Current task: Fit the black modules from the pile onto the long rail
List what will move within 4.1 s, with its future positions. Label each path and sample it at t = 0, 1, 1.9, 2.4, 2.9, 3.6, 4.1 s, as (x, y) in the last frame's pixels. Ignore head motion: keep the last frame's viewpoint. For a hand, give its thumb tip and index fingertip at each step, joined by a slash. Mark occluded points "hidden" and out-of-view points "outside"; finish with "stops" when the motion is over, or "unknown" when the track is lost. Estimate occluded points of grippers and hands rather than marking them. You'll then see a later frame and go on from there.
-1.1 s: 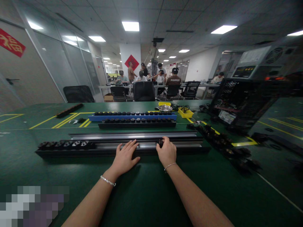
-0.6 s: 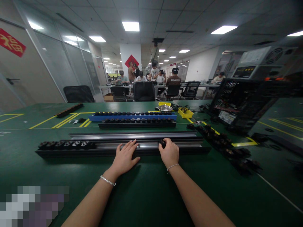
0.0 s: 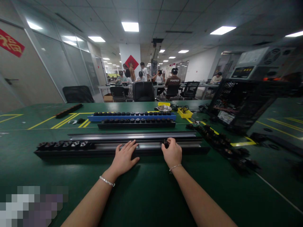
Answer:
black plastic module: (166, 143) (171, 143) (177, 144) (178, 144) (179, 143) (183, 143) (186, 143)
right hand: (164, 144)/(167, 140) (169, 144)/(172, 141) (174, 144)/(177, 141) (176, 144)/(179, 141) (176, 144)/(179, 140) (181, 144)/(184, 140) (183, 143)/(187, 140)

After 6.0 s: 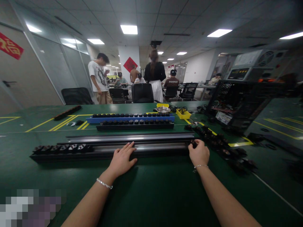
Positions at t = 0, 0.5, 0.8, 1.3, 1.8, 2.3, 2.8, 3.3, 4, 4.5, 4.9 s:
black plastic module: (194, 144) (197, 143) (197, 143) (199, 143) (202, 144) (206, 143) (208, 143) (215, 150) hidden hidden hidden
left hand: (135, 159)/(137, 150) (135, 159)/(137, 150) (135, 159)/(137, 150) (135, 159)/(136, 150) (135, 159)/(136, 150) (134, 159)/(136, 149) (134, 160)/(137, 149) (134, 159)/(136, 149) (94, 148)/(86, 143) (94, 146)/(82, 141) (94, 146)/(84, 144)
right hand: (191, 144)/(195, 141) (194, 144)/(197, 141) (195, 144)/(198, 141) (197, 144)/(201, 141) (199, 144)/(204, 141) (203, 144)/(208, 140) (205, 143)/(210, 140) (211, 151)/(214, 147) (213, 149)/(214, 143) (194, 147)/(191, 149) (193, 147)/(193, 152)

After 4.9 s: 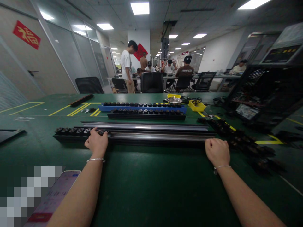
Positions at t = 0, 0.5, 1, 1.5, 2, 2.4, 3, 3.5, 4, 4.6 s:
black plastic module: (101, 132) (103, 132) (106, 133) (110, 132) (114, 132) (114, 132) (117, 132) (119, 132) (122, 133) (125, 133)
left hand: (106, 131)/(96, 128) (108, 132)/(99, 129) (112, 131)/(103, 129) (115, 132)/(107, 128) (118, 132)/(111, 129) (119, 132)/(111, 129) (122, 132)/(114, 129) (124, 133)/(117, 129) (126, 133)/(119, 129) (128, 133)/(122, 130)

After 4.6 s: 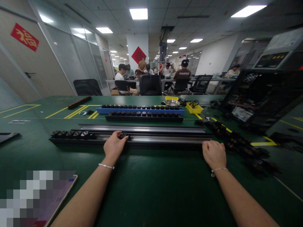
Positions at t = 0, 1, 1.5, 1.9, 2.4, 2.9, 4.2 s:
black plastic module: (123, 136) (129, 137) (130, 137) (132, 137) (134, 137) (137, 137) (143, 137)
left hand: (126, 136)/(121, 133) (130, 137)/(127, 134) (131, 137)/(128, 134) (132, 137)/(130, 134) (134, 137)/(132, 134) (135, 138)/(134, 134) (137, 141)/(138, 135)
right hand: (204, 142)/(202, 147) (204, 143)/(202, 147) (205, 143)/(202, 146) (189, 141)/(188, 137) (145, 142)/(144, 137) (138, 139)/(138, 133) (141, 137)/(144, 135)

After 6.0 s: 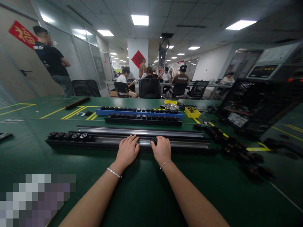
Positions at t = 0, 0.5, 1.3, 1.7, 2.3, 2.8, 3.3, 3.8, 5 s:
black plastic module: (155, 141) (159, 141) (164, 142) (166, 142) (169, 142) (172, 142) (173, 142) (176, 142) (180, 142)
right hand: (152, 141)/(155, 138) (156, 141)/(158, 138) (161, 142)/(163, 139) (164, 142)/(166, 139) (167, 142)/(169, 139) (169, 142)/(171, 140) (171, 142)/(172, 139) (174, 142)/(175, 140) (177, 142)/(179, 140)

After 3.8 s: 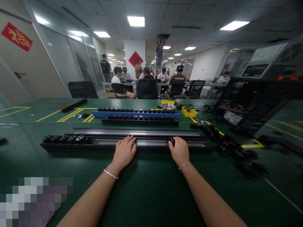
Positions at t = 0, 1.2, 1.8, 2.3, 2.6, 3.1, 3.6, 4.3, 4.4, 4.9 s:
black plastic module: (173, 141) (176, 142) (178, 142) (180, 142) (181, 142) (182, 142) (184, 142) (187, 142) stops
right hand: (170, 141)/(172, 139) (174, 141)/(175, 139) (176, 142)/(177, 139) (177, 142)/(179, 139) (178, 142)/(179, 140) (179, 141)/(181, 140) (181, 141)/(182, 140) (184, 142)/(185, 139) stops

